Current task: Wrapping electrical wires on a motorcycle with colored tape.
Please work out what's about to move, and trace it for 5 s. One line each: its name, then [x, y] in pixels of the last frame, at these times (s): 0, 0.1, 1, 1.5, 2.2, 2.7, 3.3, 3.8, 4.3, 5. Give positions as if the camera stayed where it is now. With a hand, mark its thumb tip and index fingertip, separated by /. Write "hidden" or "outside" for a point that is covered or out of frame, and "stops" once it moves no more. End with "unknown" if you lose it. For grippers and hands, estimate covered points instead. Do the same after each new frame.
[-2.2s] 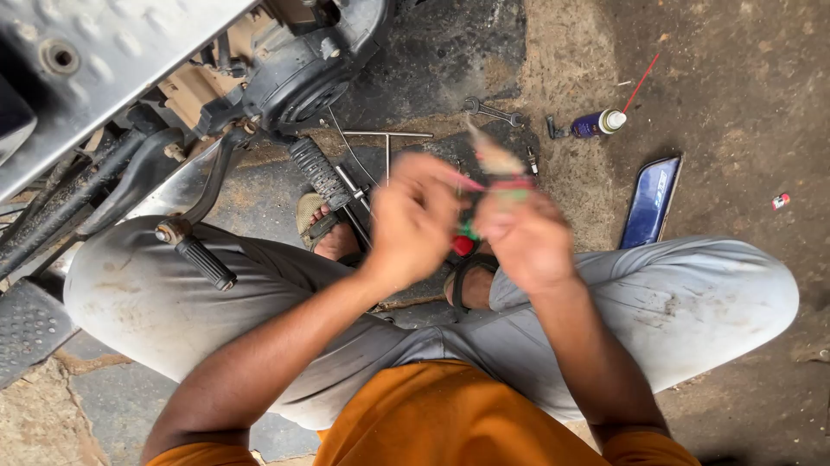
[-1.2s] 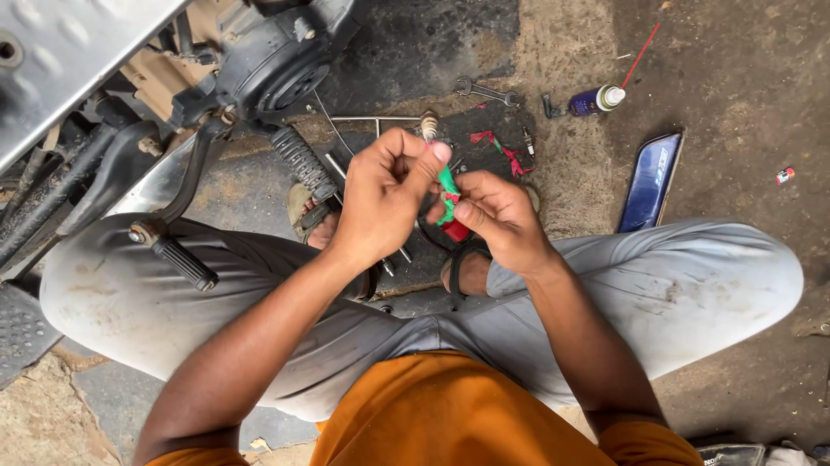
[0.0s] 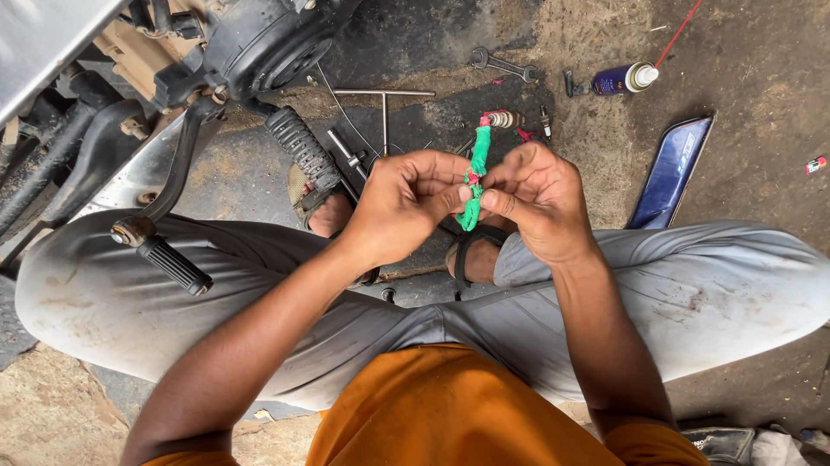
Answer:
oxygen sensor with green and pink taped wire: [481, 146] [478, 147] [491, 152] [513, 164] [520, 176] [519, 170] [526, 179] [522, 178] [518, 177] [534, 185]
left hand: [466, 192]/[475, 175] [465, 189]/[472, 173] [467, 203]/[473, 189] [477, 227]/[480, 210] [486, 235]/[484, 215] [475, 216]/[427, 204] [471, 223]/[418, 207] [467, 228]/[430, 216] [473, 230]/[407, 207] [474, 236]/[420, 206]
right hand: [488, 197]/[506, 174] [487, 197]/[492, 163] [495, 178]/[494, 163] [510, 179]/[502, 173] [535, 194]/[517, 186] [531, 191]/[537, 176] [537, 210]/[521, 199] [528, 211]/[519, 203] [535, 196]/[517, 204] [521, 192]/[531, 209]

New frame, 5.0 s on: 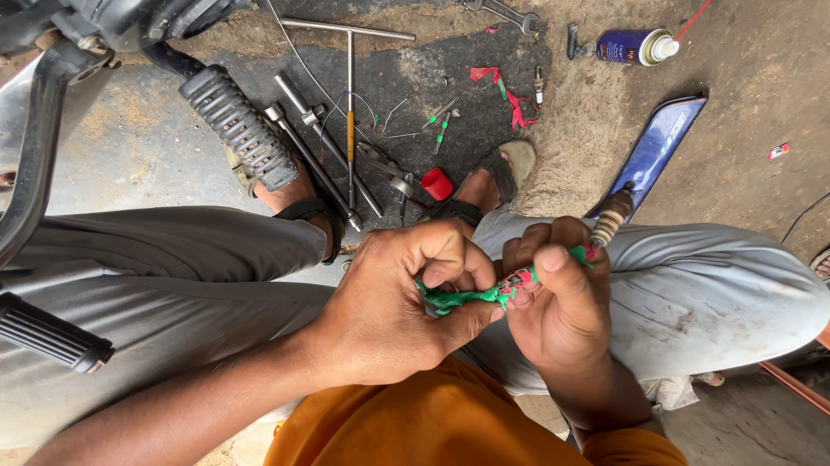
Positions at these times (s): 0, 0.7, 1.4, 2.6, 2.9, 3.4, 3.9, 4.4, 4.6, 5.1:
oxygen sensor with green and pink taped wire: [575, 255] [551, 237] [512, 208] [516, 219] [521, 224] [503, 196] [476, 179] [469, 194] [467, 184] [465, 191]
steel ring spanner: hidden hidden hidden [386, 181] [422, 156] [406, 133] [473, 117] [502, 168] [502, 164] [504, 153]
left hand: [493, 313]/[427, 280] [490, 309]/[429, 276] [482, 271]/[457, 233] [480, 273]/[455, 239] [479, 267]/[458, 245] [467, 237]/[444, 216] [465, 215]/[460, 176] [457, 204]/[465, 182] [459, 199]/[460, 177] [455, 191]/[441, 197]
right hand: [551, 253]/[556, 267] [521, 237]/[543, 256] [495, 254]/[493, 243] [494, 256]/[497, 245] [499, 260]/[505, 243] [478, 230]/[477, 208] [464, 212]/[479, 193] [461, 224]/[483, 188] [470, 199]/[473, 176] [461, 199]/[479, 189]

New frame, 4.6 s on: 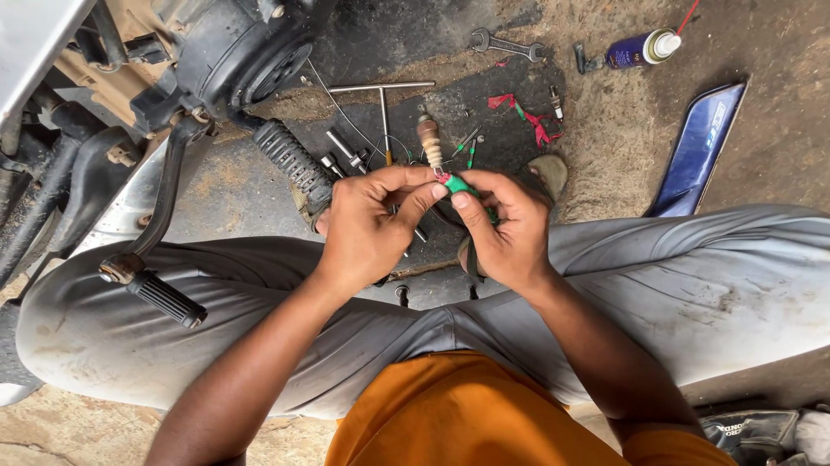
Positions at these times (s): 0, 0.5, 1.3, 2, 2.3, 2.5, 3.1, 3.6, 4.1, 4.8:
oxygen sensor with green and pink taped wire: [451, 183] [448, 189] [453, 189] [464, 171] [452, 152] [441, 150] [408, 206] [462, 191] [466, 140] [470, 134]
strip of green tape: hidden hidden hidden hidden hidden hidden [418, 189] [465, 184] [442, 156] [464, 161]
steel ring spanner: [475, 160] [477, 152] [471, 159] hidden hidden hidden [457, 135] hidden hidden hidden
left hand: [440, 194]/[441, 177] [434, 187]/[427, 195] [399, 168]/[406, 136] [453, 196]/[449, 182] [441, 183]/[442, 176] [439, 188]/[439, 191] [411, 167]/[401, 180] [456, 182]/[442, 174] [456, 171]/[464, 151] [461, 182]/[461, 185]
right hand: [460, 197]/[460, 177] [450, 197]/[463, 187] [449, 193]/[454, 181] [488, 173]/[468, 172] [471, 154]/[463, 157] [453, 156]/[454, 150] [432, 211]/[430, 202] [481, 202]/[474, 184] [479, 155]/[465, 146] [486, 141]/[481, 131]

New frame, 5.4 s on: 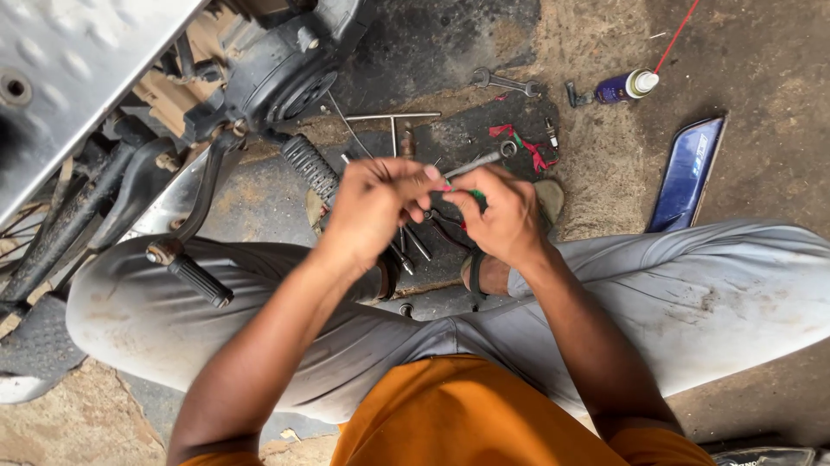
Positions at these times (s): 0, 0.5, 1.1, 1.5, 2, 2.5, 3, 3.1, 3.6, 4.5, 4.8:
oxygen sensor with green and pink taped wire: [449, 189] [447, 214] [448, 197] [432, 207] [461, 155] [443, 157] [437, 153] [439, 156] [459, 171] [482, 171] [489, 175]
strip of green tape: [445, 176] [427, 177] [439, 204] [318, 66] [396, 148] stops
steel ring spanner: [475, 164] [457, 169] [461, 172] [463, 173] hidden hidden hidden hidden hidden [439, 177] [438, 178]
left hand: [432, 175]/[437, 182] [405, 152]/[388, 161] [435, 196]/[438, 227] [359, 89]/[374, 92] [443, 195]/[450, 157] [436, 158]/[445, 156] [428, 153]/[438, 146] [431, 157]/[439, 149] [454, 180]/[463, 167] [472, 225]/[468, 210] [468, 227]/[475, 212]
right hand: [451, 192]/[459, 183] [461, 205]/[458, 196] [457, 206]/[449, 183] [445, 215]/[441, 198] [488, 171]/[480, 154] [454, 196]/[467, 164] [470, 191]/[473, 169] [473, 192]/[474, 170] [478, 201]/[466, 194] [485, 203]/[483, 194] [492, 201]/[487, 197]

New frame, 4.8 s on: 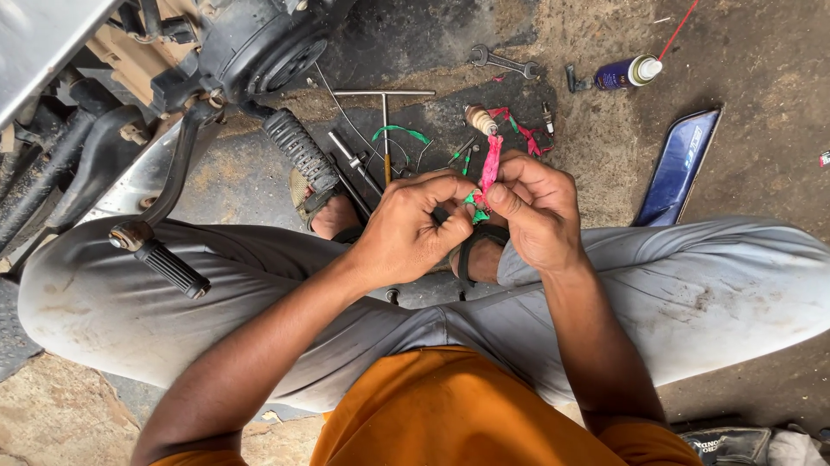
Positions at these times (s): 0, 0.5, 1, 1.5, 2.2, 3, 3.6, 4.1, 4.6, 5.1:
oxygen sensor with green and pink taped wire: [492, 162] [499, 170] [503, 173] [467, 177] [463, 181] [474, 180] [478, 185] [464, 196] [462, 185] [473, 188]
steel ring spanner: [438, 163] [436, 163] [434, 164] [451, 159] [474, 152] [485, 153] [460, 135] [470, 159] [471, 166] [468, 146]
left hand: [470, 216]/[477, 200] [471, 220]/[485, 203] [478, 223]/[481, 202] [462, 178]/[470, 169] [454, 167]/[467, 173] [456, 178]/[473, 164] [468, 199]/[471, 177] [453, 192]/[462, 187] [456, 194]/[459, 179] [462, 183]/[466, 169]
right hand: [494, 189]/[488, 185] [502, 196]/[504, 199] [500, 196]/[505, 192] [477, 205]/[473, 194] [465, 206]/[458, 202] [476, 197]/[470, 191] [476, 193]/[481, 178] [481, 208]/[468, 206] [474, 205]/[463, 192] [465, 197]/[481, 179]

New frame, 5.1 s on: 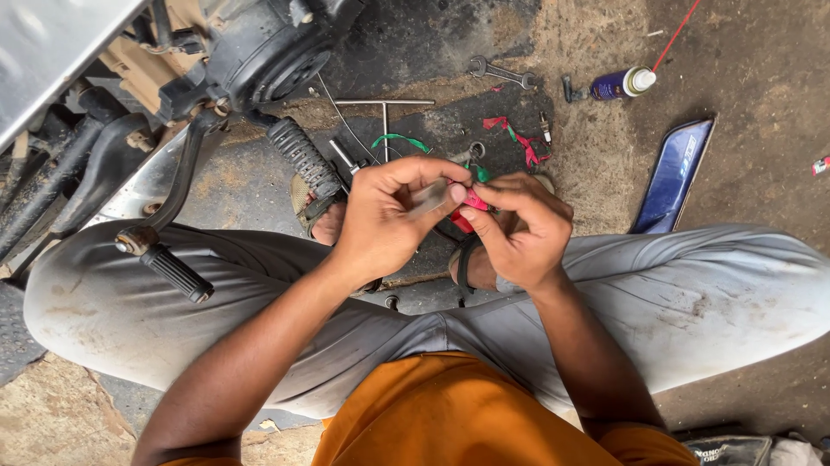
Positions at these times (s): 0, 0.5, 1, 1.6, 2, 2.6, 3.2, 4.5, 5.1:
oxygen sensor with green and pink taped wire: [472, 198] [457, 198] [416, 172] [364, 146] [332, 153] [385, 156] [413, 159] [459, 171] [446, 174]
left hand: [461, 193]/[465, 180] [441, 180]/[451, 174] [413, 155]/[388, 165] [324, 99]/[320, 127] [245, 93]/[295, 129] [365, 178]/[395, 116] [457, 216]/[452, 183] [461, 234]/[486, 190] [439, 232]/[475, 187]
right hand: [464, 207]/[480, 190] [450, 230]/[472, 168] [427, 201]/[422, 176] [439, 197]/[423, 199] [473, 232]/[477, 218] [512, 237]/[491, 242] [493, 226]/[487, 222] [499, 218]/[486, 223] [545, 182]/[516, 203]

